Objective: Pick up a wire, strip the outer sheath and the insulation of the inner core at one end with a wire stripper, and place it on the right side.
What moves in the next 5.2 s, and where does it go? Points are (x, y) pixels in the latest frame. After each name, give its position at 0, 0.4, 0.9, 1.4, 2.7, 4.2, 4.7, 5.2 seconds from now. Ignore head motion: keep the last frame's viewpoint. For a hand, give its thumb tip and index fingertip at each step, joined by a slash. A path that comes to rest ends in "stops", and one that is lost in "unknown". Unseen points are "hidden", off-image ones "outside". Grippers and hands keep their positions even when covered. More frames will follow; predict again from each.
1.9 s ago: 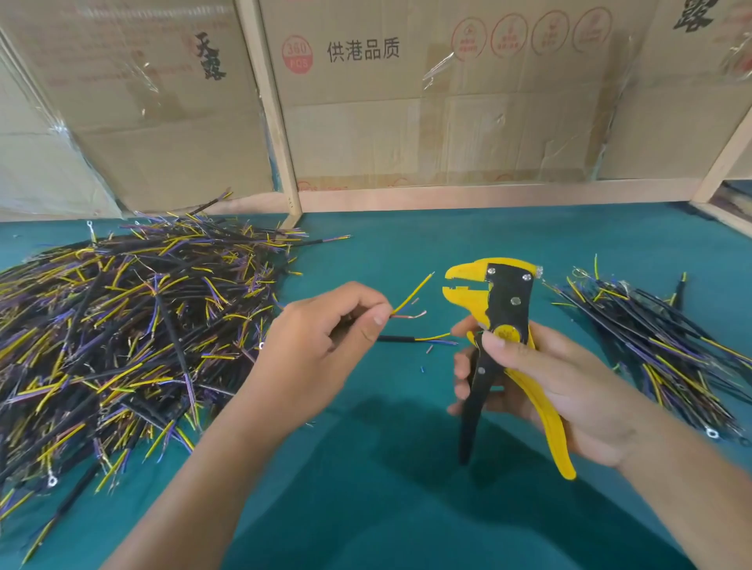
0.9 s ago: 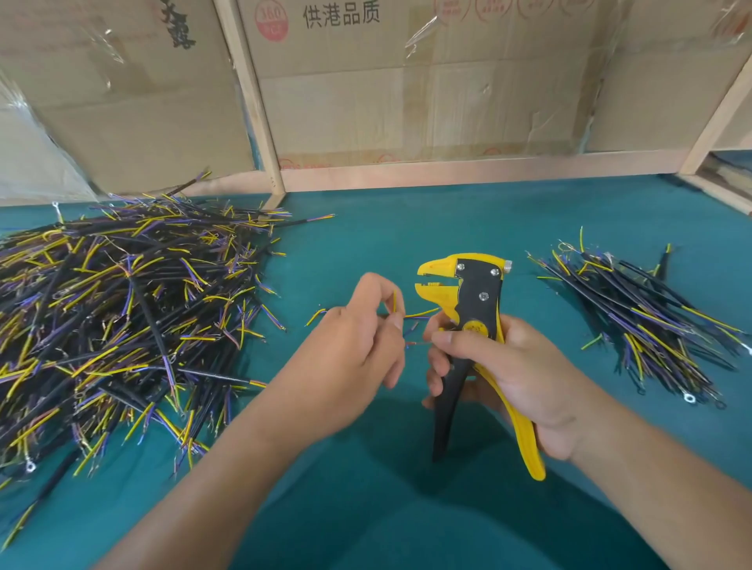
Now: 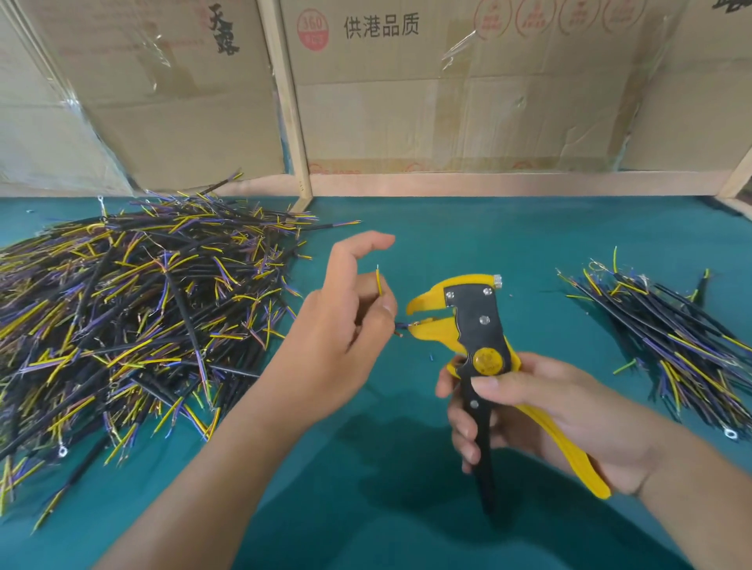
yellow and black wire stripper: (486, 358) (485, 362) (487, 362) (488, 361) (497, 357) (491, 361) (510, 332) (529, 318)
black wire with colored cores: (367, 323) (370, 320) (371, 321) (375, 320) (389, 314) (568, 273) hidden hidden
black wire with colored cores: (401, 324) (401, 324) (401, 324) (401, 324) (401, 324) (401, 324) (401, 324) (444, 374)
left hand: (388, 294)/(401, 241) (391, 290)/(396, 243) (391, 287)/(399, 249) (398, 290)/(409, 247) (400, 293)/(414, 248) (579, 203)/(593, 215) (408, 301)/(399, 295) (442, 366)/(443, 366)
right hand: (466, 389)/(437, 397) (466, 402)/(437, 402) (465, 401)/(458, 418) (456, 379)/(463, 418) (457, 389)/(470, 413) (460, 349)/(456, 368) (474, 336)/(474, 354) (489, 320)/(486, 333)

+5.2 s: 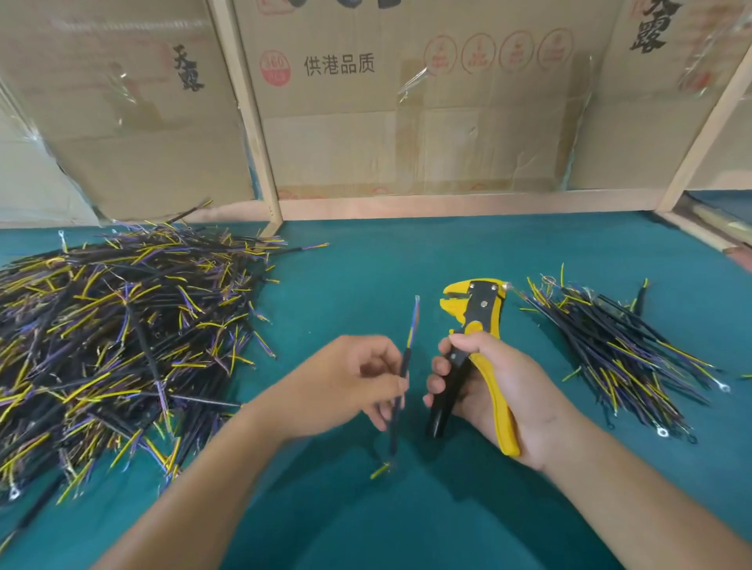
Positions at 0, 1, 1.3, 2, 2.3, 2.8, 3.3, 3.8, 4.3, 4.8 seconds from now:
yellow and black wire stripper: (476, 336) (469, 340) (470, 339) (462, 345) (465, 341) (471, 336) (462, 345) (466, 343) (460, 347) (458, 348)
black wire with colored cores: (399, 394) (412, 423) (405, 376) (381, 364) (375, 357) (384, 362) (388, 359) (386, 359) (381, 355) (380, 351)
left hand: (399, 386)/(399, 385) (418, 418)/(409, 410) (400, 364)/(405, 330) (392, 364)/(390, 366) (405, 351)/(405, 364) (402, 356)/(428, 339) (418, 346)/(433, 351) (408, 347)/(417, 358) (399, 332)/(409, 348) (397, 335)/(404, 349)
right hand: (440, 340)/(438, 352) (433, 358)/(430, 363) (434, 350)/(432, 351) (427, 352)/(416, 362) (428, 347)/(424, 359) (436, 341)/(425, 353) (419, 358)/(414, 368) (425, 351)/(423, 364) (426, 360)/(425, 372) (426, 362)/(425, 375)

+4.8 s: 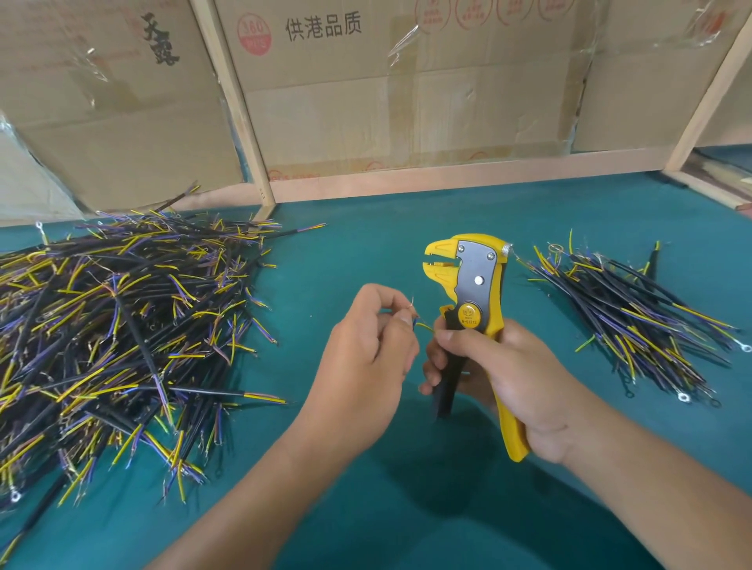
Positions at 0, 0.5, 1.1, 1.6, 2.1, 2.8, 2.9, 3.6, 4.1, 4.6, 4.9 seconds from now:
yellow and black wire stripper: (469, 320) (463, 325) (458, 330) (468, 314) (480, 327) (480, 335) (480, 335) (487, 313) (468, 315) stops
black wire with colored cores: (385, 327) (376, 325) (368, 317) (364, 323) (353, 324) (354, 326) (354, 327) (350, 323) (383, 336) (395, 342) (386, 342)
left hand: (403, 309)/(411, 323) (387, 299)/(396, 313) (381, 294)/(389, 305) (397, 303)/(401, 322) (388, 304)/(380, 316) (391, 310)/(382, 324) (389, 313)/(382, 324) (383, 313)/(378, 324) (418, 329)/(416, 332) (429, 337)/(426, 339) (418, 335)/(417, 337)
right hand: (435, 336)/(434, 350) (431, 342)/(436, 364) (427, 347)/(425, 367) (432, 343)/(429, 350) (461, 362)/(451, 373) (447, 357)/(463, 389) (445, 355)/(467, 390) (438, 320)/(484, 360) (429, 332)/(441, 358) (436, 331)/(434, 353) (435, 329)/(440, 351)

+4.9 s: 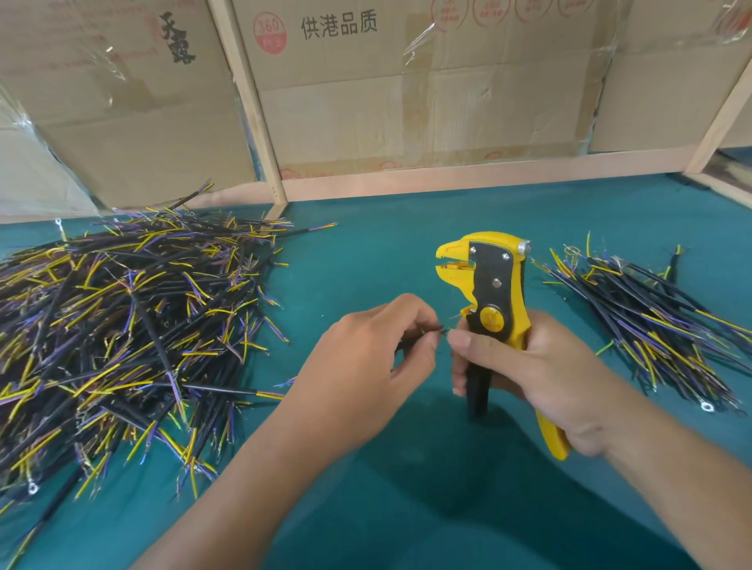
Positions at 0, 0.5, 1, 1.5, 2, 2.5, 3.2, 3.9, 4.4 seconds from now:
black wire with colored cores: (402, 344) (402, 357) (396, 345) (398, 339) (410, 339) (404, 340) (410, 358) (411, 360) (400, 351)
left hand: (434, 338)/(433, 340) (433, 350)/(428, 349) (438, 345)/(440, 348) (428, 333)/(431, 338) (434, 336)/(437, 339) (433, 337)/(430, 343) (459, 372)/(455, 355) (462, 337)/(452, 353) (446, 331)/(425, 343)
right hand: (453, 332)/(456, 354) (442, 349)/(453, 366) (451, 367)/(445, 371) (460, 348)/(449, 354) (458, 349)/(451, 357) (454, 354)/(449, 371) (461, 359)/(458, 378) (452, 370)/(451, 378) (446, 364)/(443, 376)

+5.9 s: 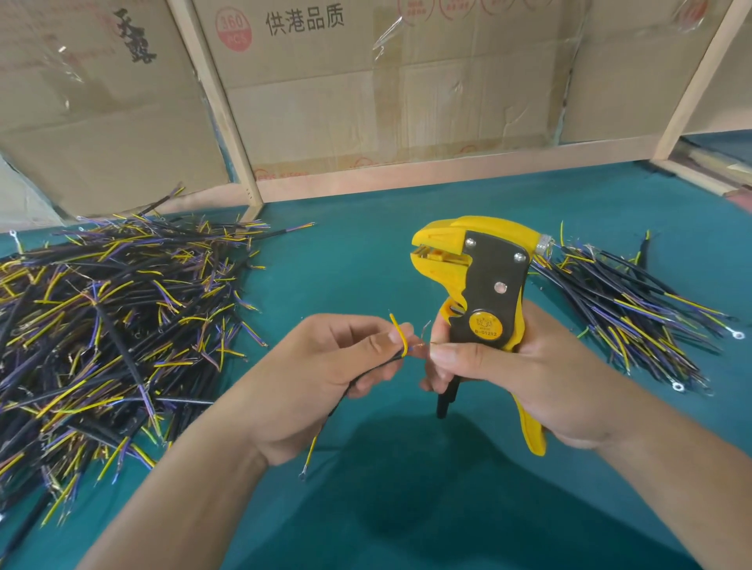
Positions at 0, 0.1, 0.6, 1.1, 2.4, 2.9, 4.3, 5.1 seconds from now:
yellow and black wire stripper: (485, 321) (486, 322) (479, 329) (463, 342) (472, 346) (466, 341) (462, 336) (465, 345)
black wire with colored cores: (353, 382) (352, 375) (353, 331) (315, 314) (320, 318) (321, 322) (327, 315) (344, 321)
left hand: (409, 332)/(414, 361) (404, 332)/(413, 358) (389, 311)/(389, 325) (360, 289)/(354, 297) (363, 282)/(356, 302) (383, 311)/(362, 307) (339, 285)/(373, 242) (355, 294)/(388, 249)
right hand: (436, 345)/(438, 362) (435, 345)/(440, 365) (431, 354)/(436, 368) (429, 385)/(432, 397) (418, 377)/(453, 412) (418, 367)/(443, 403) (420, 362)/(423, 389) (413, 362)/(435, 401)

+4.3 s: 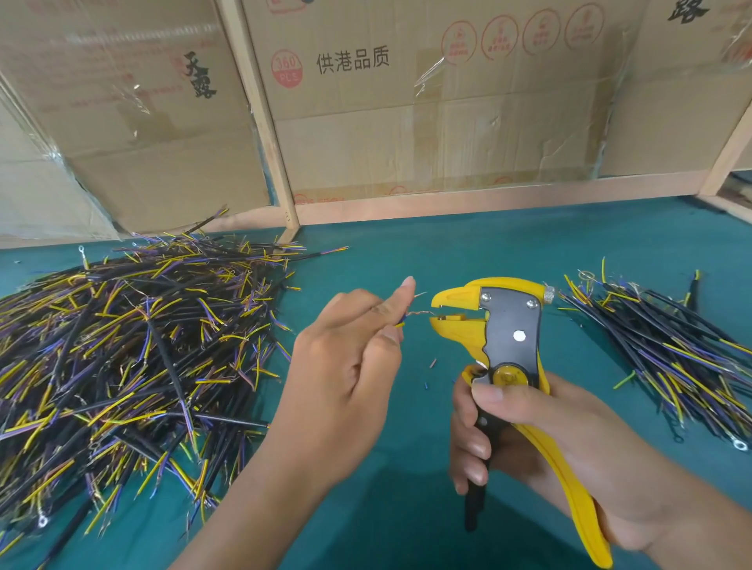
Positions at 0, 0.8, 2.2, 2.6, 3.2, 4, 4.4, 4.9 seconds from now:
yellow and black wire stripper: (509, 378) (512, 388) (515, 355) (513, 388) (508, 394) (493, 381) stops
black wire with colored cores: (370, 347) (386, 353) (377, 343) (531, 305) hidden hidden hidden hidden
black wire with colored cores: (229, 420) (229, 420) (229, 420) (229, 420) (229, 420) (294, 381) (416, 396) (404, 399)
left hand: (385, 319)/(417, 276) (400, 328)/(432, 283) (419, 332)/(421, 281) (575, 247)/(574, 271) (563, 250)/(556, 303) (332, 345)/(315, 351) (426, 342)/(412, 363) (423, 351)/(431, 360)
right hand: (467, 403)/(466, 430) (459, 402)/(478, 444) (481, 346)/(460, 370) (471, 362)/(475, 383) (465, 376)/(470, 393) (457, 368)/(456, 399) stops

